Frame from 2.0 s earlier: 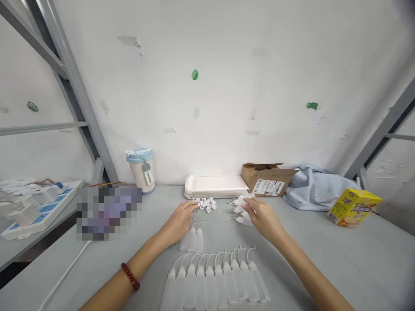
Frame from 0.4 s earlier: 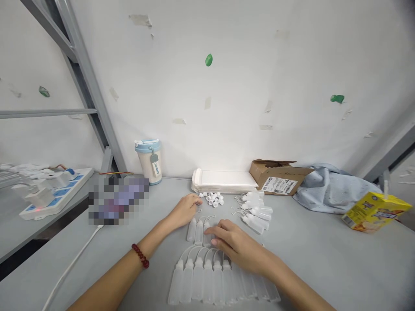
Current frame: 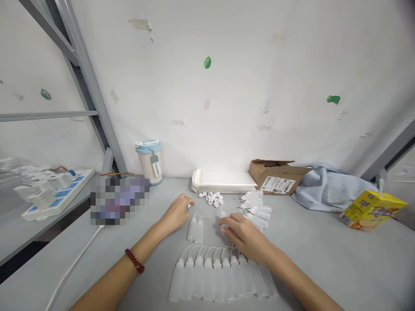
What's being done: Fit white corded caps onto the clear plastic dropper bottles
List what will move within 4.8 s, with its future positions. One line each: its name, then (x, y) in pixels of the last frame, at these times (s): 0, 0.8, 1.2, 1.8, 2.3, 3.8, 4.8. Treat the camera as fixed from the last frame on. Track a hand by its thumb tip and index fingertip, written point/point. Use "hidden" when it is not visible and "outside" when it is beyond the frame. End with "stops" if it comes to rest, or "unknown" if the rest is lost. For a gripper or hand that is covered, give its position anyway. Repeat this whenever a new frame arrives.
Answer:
clear plastic dropper bottle: (223, 222) (223, 224) (225, 225) (228, 222) (231, 223) (230, 217) (228, 221)
small white cap: (190, 206) (216, 211) (216, 218) stops
left hand: (185, 207)/(195, 206) (218, 211)/(221, 211) (221, 217)/(222, 219) (220, 222)/(225, 222) (223, 225)/(227, 225) (224, 219)/(223, 230) (219, 222)/(222, 225)
right hand: (225, 227)/(219, 227) (230, 238)/(221, 242) (232, 232)/(219, 237) (231, 218)/(230, 222) (233, 214)/(233, 222) (235, 216)/(230, 219) (232, 215)/(238, 232)

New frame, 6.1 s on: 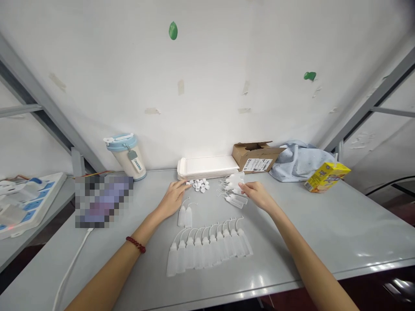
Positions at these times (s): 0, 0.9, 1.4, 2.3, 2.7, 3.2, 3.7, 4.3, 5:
clear plastic dropper bottle: (189, 218) (189, 218) (189, 218) (197, 221) (201, 217) (203, 218) (205, 215) (206, 203) (204, 207)
small white cap: hidden hidden hidden hidden hidden hidden (184, 190) (178, 192) (201, 195)
left hand: (184, 189)/(192, 185) (178, 194)/(193, 186) (178, 195)/(193, 190) (184, 192)/(186, 193) (184, 190)/(187, 190) (186, 191)/(193, 189) (182, 193)/(189, 192) (179, 192)/(185, 190) (201, 198)/(200, 194)
right hand: (239, 183)/(245, 196) (239, 183)/(247, 193) (198, 226)/(189, 217) (194, 224)/(192, 218) (201, 216)/(196, 216) (205, 216)/(198, 220) (204, 215)/(205, 222) (208, 210)/(203, 212) (209, 217)/(206, 219)

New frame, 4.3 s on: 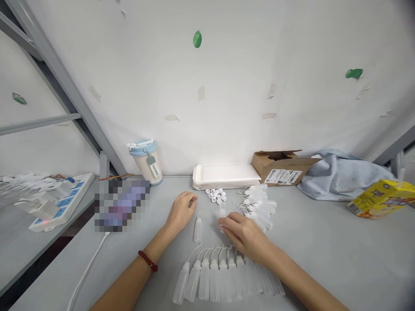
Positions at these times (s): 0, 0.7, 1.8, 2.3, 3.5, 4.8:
clear plastic dropper bottle: (223, 217) (221, 221) (224, 229) (225, 229) (226, 230) (229, 222)
small white cap: (193, 201) (219, 209) (218, 215) (219, 216) (218, 216) (220, 220)
left hand: (194, 201)/(200, 200) (219, 213)/(217, 208) (221, 213)/(222, 215) (221, 215)/(225, 213) (220, 216)/(221, 213) (223, 222)/(224, 223)
right hand: (226, 227)/(220, 228) (227, 236)/(224, 239) (232, 226)/(235, 232) (231, 226)/(235, 229) (231, 227)/(237, 230) (235, 225)/(227, 217)

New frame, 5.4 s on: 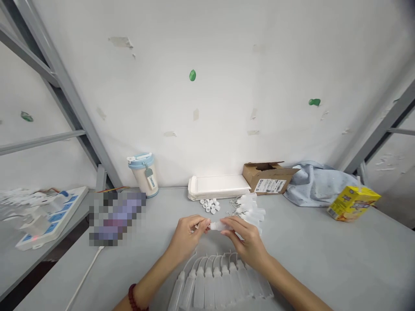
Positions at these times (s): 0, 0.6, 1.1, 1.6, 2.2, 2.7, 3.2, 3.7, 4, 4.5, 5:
clear plastic dropper bottle: (219, 225) (225, 231) (224, 237) (249, 206) (248, 202) hidden hidden hidden hidden hidden hidden
clear plastic dropper bottle: hidden hidden hidden hidden (194, 244) (194, 244) (194, 244) (196, 242) (201, 240) (214, 227) (227, 230)
small white cap: (211, 225) (217, 231) (216, 236) hidden hidden hidden hidden hidden hidden hidden hidden
left hand: (211, 220)/(212, 234) (219, 233)/(219, 244) (221, 236)/(220, 253) (212, 226)/(214, 215) (204, 216)/(209, 215) (209, 220)/(216, 216) (205, 213)/(213, 209) (197, 212)/(207, 209) (202, 217)/(207, 213) (199, 212)/(196, 217) (212, 219)/(212, 220)
right hand: (226, 230)/(220, 224) (227, 229)/(222, 235) (229, 234)/(223, 240) (247, 208)/(243, 204) (253, 210)/(251, 206) (238, 216)/(236, 216) (226, 223)/(223, 223) (190, 253)/(190, 248) (196, 250)/(195, 247) (215, 234)/(211, 234) (228, 229)/(225, 234)

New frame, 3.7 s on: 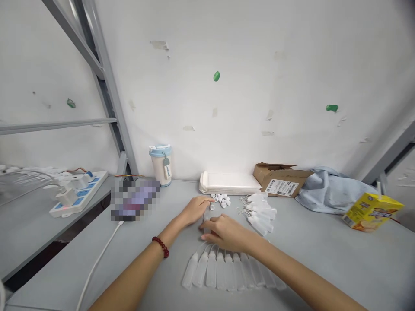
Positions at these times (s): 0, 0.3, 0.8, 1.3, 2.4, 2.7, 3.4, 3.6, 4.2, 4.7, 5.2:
clear plastic dropper bottle: (207, 228) (212, 227) (224, 217) (238, 219) (236, 220) (239, 216) (237, 217) (237, 217) (238, 218) (241, 213) (239, 217)
small white cap: hidden (212, 206) (206, 203) (222, 204) (226, 216) (231, 215) (229, 218) (228, 219) (229, 219) (232, 215) (230, 218)
left hand: (208, 201)/(217, 201) (212, 207)/(217, 204) (210, 202)/(207, 207) (226, 206)/(224, 209) (231, 218)/(228, 225) (231, 215)/(229, 223) (232, 218)/(230, 228) (231, 222)/(230, 227) (230, 221)/(227, 233) (233, 215)/(233, 228) (234, 220)/(230, 234)
right hand: (202, 236)/(201, 233) (208, 234)/(206, 233) (226, 222)/(221, 223) (240, 218)/(237, 222) (240, 215)/(240, 221) (241, 211)/(238, 216) (238, 214)/(231, 215) (238, 215)/(232, 218) (238, 213)/(236, 221) (241, 213)/(235, 209) (240, 212)/(240, 222)

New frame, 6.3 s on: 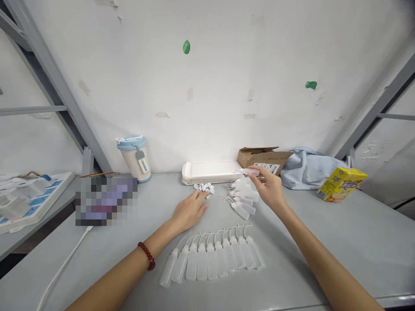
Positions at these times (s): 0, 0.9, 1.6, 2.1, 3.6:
clear plastic dropper bottle: (252, 173) (240, 182) hidden hidden hidden
clear plastic dropper bottle: (256, 252) (256, 252) (260, 244) (228, 210) (219, 211)
small white cap: (207, 196) (199, 205) (201, 206) (205, 206) (208, 206)
left hand: (206, 204)/(210, 195) (201, 205)/(202, 207) (206, 206)/(200, 209) (213, 210)/(205, 206) (209, 208)/(210, 208)
right hand: (250, 174)/(247, 170) (245, 190)/(245, 194) (257, 240)/(272, 244) (219, 208)/(225, 217) (219, 213)/(212, 209)

